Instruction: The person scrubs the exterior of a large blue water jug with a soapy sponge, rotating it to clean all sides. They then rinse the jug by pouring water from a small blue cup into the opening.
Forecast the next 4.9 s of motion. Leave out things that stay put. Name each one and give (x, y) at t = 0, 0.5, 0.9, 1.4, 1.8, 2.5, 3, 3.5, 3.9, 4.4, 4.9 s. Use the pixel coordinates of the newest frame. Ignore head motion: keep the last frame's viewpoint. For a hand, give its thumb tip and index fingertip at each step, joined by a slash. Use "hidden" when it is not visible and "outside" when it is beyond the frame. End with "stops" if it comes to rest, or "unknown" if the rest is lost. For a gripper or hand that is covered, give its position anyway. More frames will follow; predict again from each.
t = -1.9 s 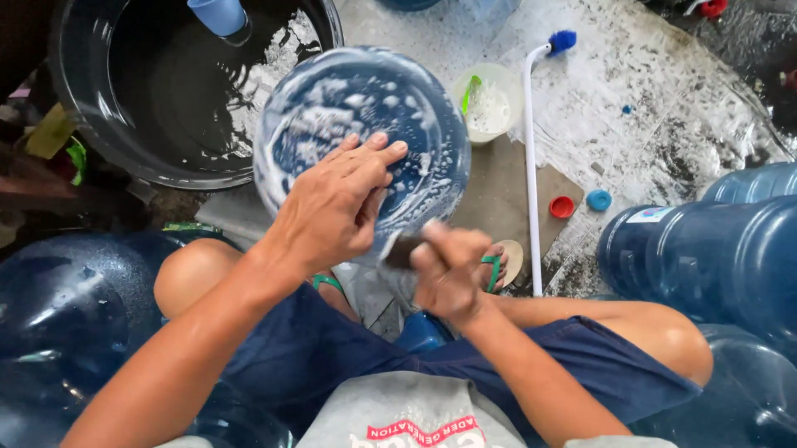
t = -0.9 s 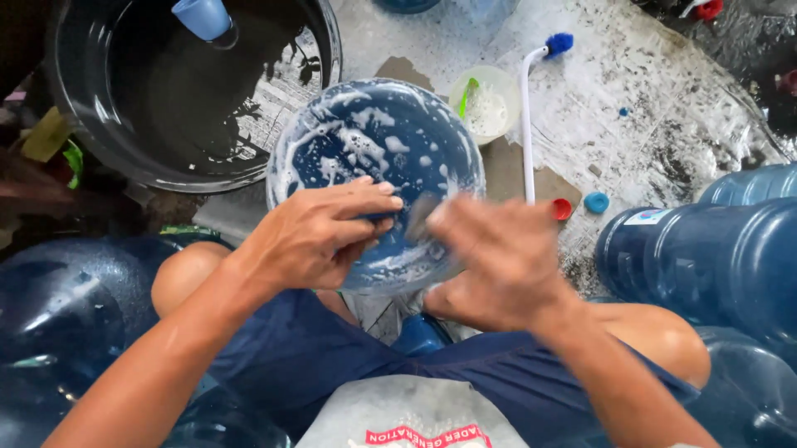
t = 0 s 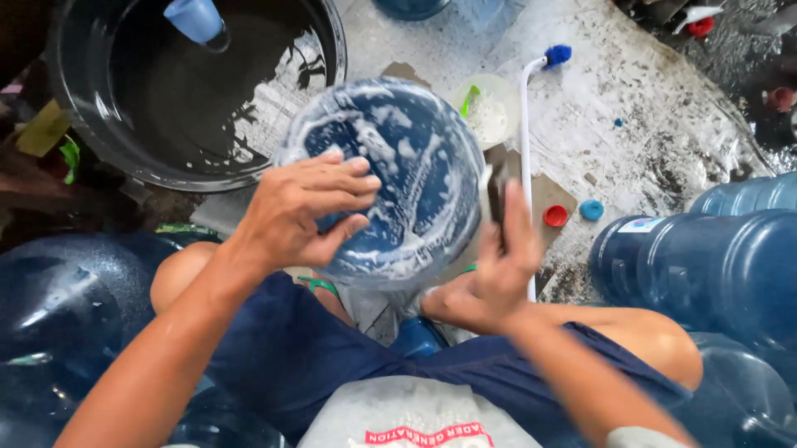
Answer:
large blue water jug: (381, 180) (378, 163) (378, 146) (389, 176) (391, 183) (384, 191) (393, 224) (403, 208) (415, 207) (428, 208) (429, 218)
dark hand scrub brush: (494, 195) (446, 261) (421, 258) hidden (462, 224) hidden (436, 122) (414, 239) (398, 244) (320, 101) (331, 196)
left hand: (371, 217)/(372, 206) (368, 201)/(375, 192) (376, 186)/(382, 177) (391, 220)/(399, 220) (376, 210)/(406, 190) (368, 233)/(423, 210) (386, 252)/(444, 242) (399, 230)/(446, 214) (399, 193)/(392, 147) (373, 193)/(363, 124) (366, 200)/(335, 129)
right hand: (497, 230)/(511, 194) (433, 280)/(468, 259) (414, 264)/(453, 244) (495, 173)/(516, 140) (477, 229)/(471, 197) (499, 136)/(485, 110) (473, 145)/(458, 130) (464, 261)/(464, 224) (454, 241)/(439, 213) (471, 141)/(445, 118) (439, 211)/(412, 182)

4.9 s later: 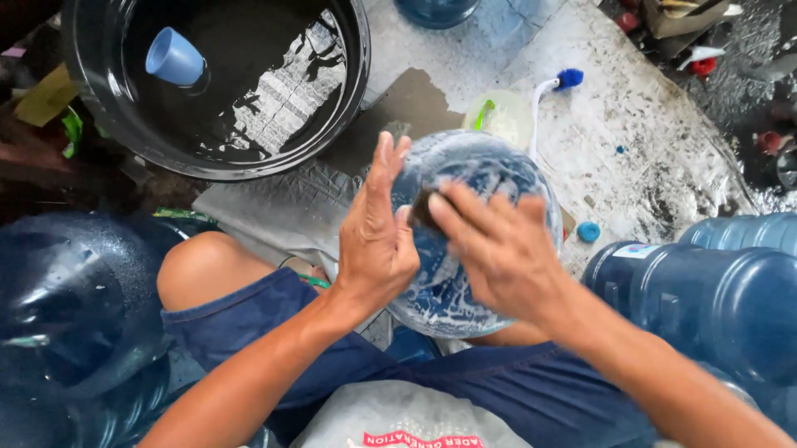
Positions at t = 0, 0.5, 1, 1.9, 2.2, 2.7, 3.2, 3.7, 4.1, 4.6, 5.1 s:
large blue water jug: (463, 231) (491, 221) (509, 209) (459, 188) (423, 202) (411, 214) (423, 157) (410, 156) (417, 158) stops
dark hand scrub brush: (426, 209) (602, 171) (635, 176) (585, 207) (551, 210) (520, 213) (516, 226) stops
small blue plastic cup: (176, 59) (176, 59) (176, 59) (176, 59) (176, 59) (176, 59) (176, 59) (176, 59) (176, 59) (257, 44) (310, 34)
left hand: (399, 207)/(382, 135) (448, 214)/(435, 152) (391, 206)/(403, 234) (408, 169)/(382, 152) (393, 187)/(364, 177) (423, 208)/(397, 199) (457, 165)/(451, 141) (444, 185)/(428, 107) (257, 82)/(269, 36) (237, 97)/(238, 72) (292, 119)/(291, 76)
right hand: (469, 225)/(448, 194) (576, 202)/(573, 159) (621, 188)/(634, 147) (585, 209)/(598, 187) (508, 225)/(519, 202) (527, 206)/(526, 199) (523, 176)/(524, 171) (468, 111)/(463, 96) (474, 111)/(480, 99) (479, 112)/(480, 101) (482, 119)/(483, 108)

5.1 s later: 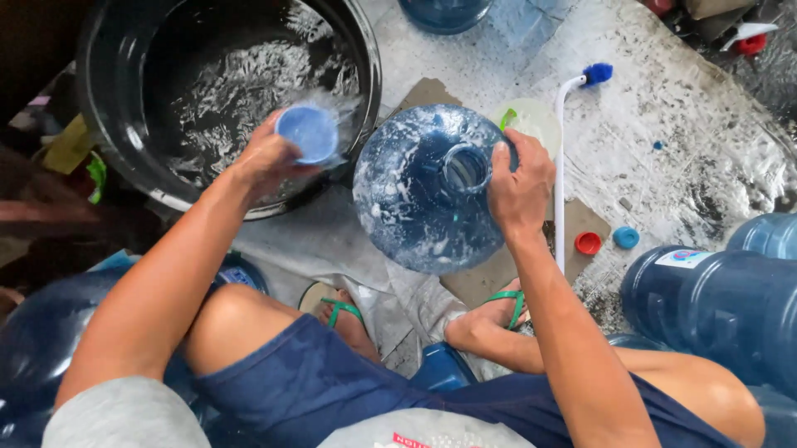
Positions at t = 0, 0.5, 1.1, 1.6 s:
small blue plastic cup: (306, 134) (446, 269) (241, 141) (321, 136)
left hand: (301, 153)/(297, 108) (421, 162)/(428, 73) (248, 147)/(237, 117) (318, 144)/(318, 108)
right hand: (502, 145)/(503, 131) (504, 159)/(504, 133) (503, 187)/(510, 167) (513, 176)/(527, 163)

